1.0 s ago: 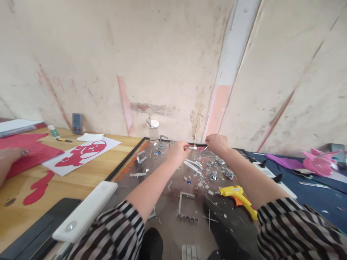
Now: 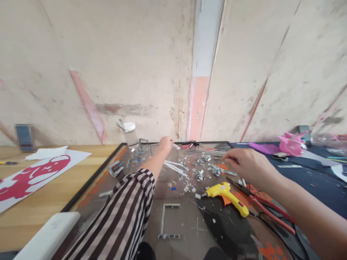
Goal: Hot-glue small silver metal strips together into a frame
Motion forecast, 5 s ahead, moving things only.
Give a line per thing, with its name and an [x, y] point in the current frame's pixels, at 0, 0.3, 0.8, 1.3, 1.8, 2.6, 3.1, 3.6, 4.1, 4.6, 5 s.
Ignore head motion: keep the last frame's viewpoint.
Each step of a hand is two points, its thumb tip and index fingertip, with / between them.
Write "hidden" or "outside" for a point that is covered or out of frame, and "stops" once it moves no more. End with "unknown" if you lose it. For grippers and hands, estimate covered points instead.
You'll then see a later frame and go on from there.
thin silver metal rod: hidden hidden hidden hidden [184, 187] [193, 200] [193, 198] [196, 198] [208, 188] [202, 189] [187, 186]
right hand: [227, 159]/[225, 163] [234, 167]/[228, 170] [234, 169]/[226, 171] [207, 188]/[202, 193] [199, 186]/[196, 187] [211, 181]/[206, 177] [208, 183]/[203, 180] [208, 183]/[203, 183] [217, 176]/[212, 178] [226, 170]/[223, 172] [213, 181]/[211, 182]

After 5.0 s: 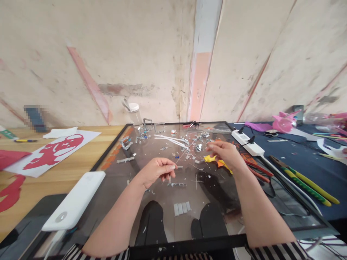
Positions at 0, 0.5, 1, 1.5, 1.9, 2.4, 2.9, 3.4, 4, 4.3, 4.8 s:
thin silver metal rod: [188, 149] [178, 155] [177, 155] [177, 154] [176, 155] [173, 153] [176, 152] [186, 150] [187, 149] [186, 149] [190, 155]
left hand: [176, 168]/[177, 170] [178, 166]/[177, 165] [179, 167]/[178, 166] [180, 165]/[178, 165] [182, 164]/[180, 164] [180, 164]/[178, 164] [182, 167]/[181, 167] [186, 172]/[184, 174] [185, 169]/[184, 172] [184, 169]/[182, 171] [184, 175]/[181, 177]
right hand: [209, 147]/[207, 149] [208, 171]/[205, 171] [208, 171]/[206, 172] [200, 169]/[199, 171] [188, 173]/[188, 175] [184, 175]/[183, 176] [185, 169]/[185, 169] [184, 167]/[186, 169] [183, 166]/[187, 168] [184, 166]/[187, 169] [186, 171]/[187, 172]

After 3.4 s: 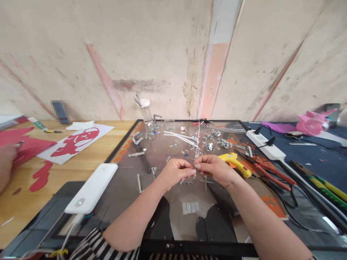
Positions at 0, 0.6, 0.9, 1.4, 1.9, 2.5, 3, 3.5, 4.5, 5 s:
thin silver metal rod: [197, 148] [198, 147] [197, 147] [201, 154] [201, 153] [203, 154] [202, 154] [203, 155] [187, 151] [181, 149]
left hand: [197, 171]/[194, 173] [196, 168]/[194, 170] [194, 168]/[192, 170] [195, 174]/[191, 176] [194, 173]/[190, 175] [195, 177]/[192, 178] [195, 175]/[191, 177] [195, 176]/[192, 177] [190, 163]/[189, 164] [185, 157]/[186, 157]
right hand: [195, 166]/[196, 168] [194, 164]/[197, 167] [195, 165]/[197, 168] [196, 170]/[198, 172] [195, 170]/[195, 171] [196, 174]/[196, 175] [197, 170]/[195, 172] [197, 172]/[195, 175] [194, 166]/[192, 167] [184, 178]/[186, 184]

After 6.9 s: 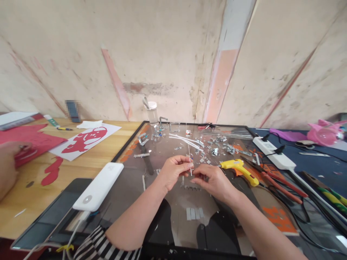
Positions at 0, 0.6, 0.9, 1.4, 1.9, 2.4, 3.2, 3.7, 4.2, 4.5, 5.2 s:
thin silver metal rod: [189, 150] [201, 148] [209, 149] [210, 149] [204, 145] [207, 146] [205, 147] [198, 143] [207, 142] [212, 142] [215, 146]
red-handled pliers: [273, 179] [273, 179] [273, 179] [273, 179] [273, 179] [269, 175] [268, 173] [236, 163] [227, 168] [225, 168] [220, 173]
left hand: [195, 165]/[191, 163] [199, 173]/[197, 171] [200, 176]/[198, 176] [199, 170]/[197, 173] [196, 168]/[195, 168] [198, 170]/[196, 171] [197, 168]/[195, 169] [194, 164]/[192, 164] [204, 158]/[201, 158] [205, 161]/[202, 161] [203, 165]/[200, 164]
right hand: [193, 179]/[193, 178] [202, 163]/[201, 166] [199, 169]/[200, 170] [199, 166]/[200, 168] [266, 162]/[265, 162] [276, 187]/[272, 172] [264, 186]/[254, 168] [234, 183]/[226, 158] [227, 185]/[220, 164] [229, 186]/[220, 167] [229, 191]/[215, 173]

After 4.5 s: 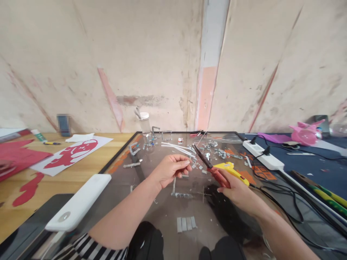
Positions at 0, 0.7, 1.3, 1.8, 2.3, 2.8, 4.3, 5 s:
thin silver metal rod: [198, 144] [202, 148] [205, 147] [206, 147] [207, 148] [207, 148] [211, 151] [212, 151]
red-handled pliers: [211, 168] [208, 173] [206, 174] [205, 174] [205, 175] [205, 175] [206, 177] [206, 179]
left hand: [192, 163]/[190, 164] [191, 168]/[189, 168] [191, 169]/[189, 170] [192, 169]/[190, 170] [192, 170]/[190, 170] [191, 171]/[190, 170] [195, 174]/[193, 175] [193, 175]/[192, 178]
right hand: [221, 189]/[210, 170] [221, 194]/[206, 177] [224, 197]/[206, 177] [222, 197]/[205, 179] [220, 196]/[204, 179] [218, 195]/[203, 180] [210, 190]/[210, 191] [210, 186]/[211, 190]

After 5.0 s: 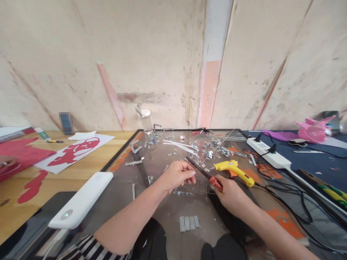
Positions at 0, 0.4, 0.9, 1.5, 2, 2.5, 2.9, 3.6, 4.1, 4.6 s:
thin silver metal rod: [216, 149] [214, 149] [208, 151] [209, 152] [211, 152] [209, 152] [209, 151] [216, 143] [207, 154] [210, 150]

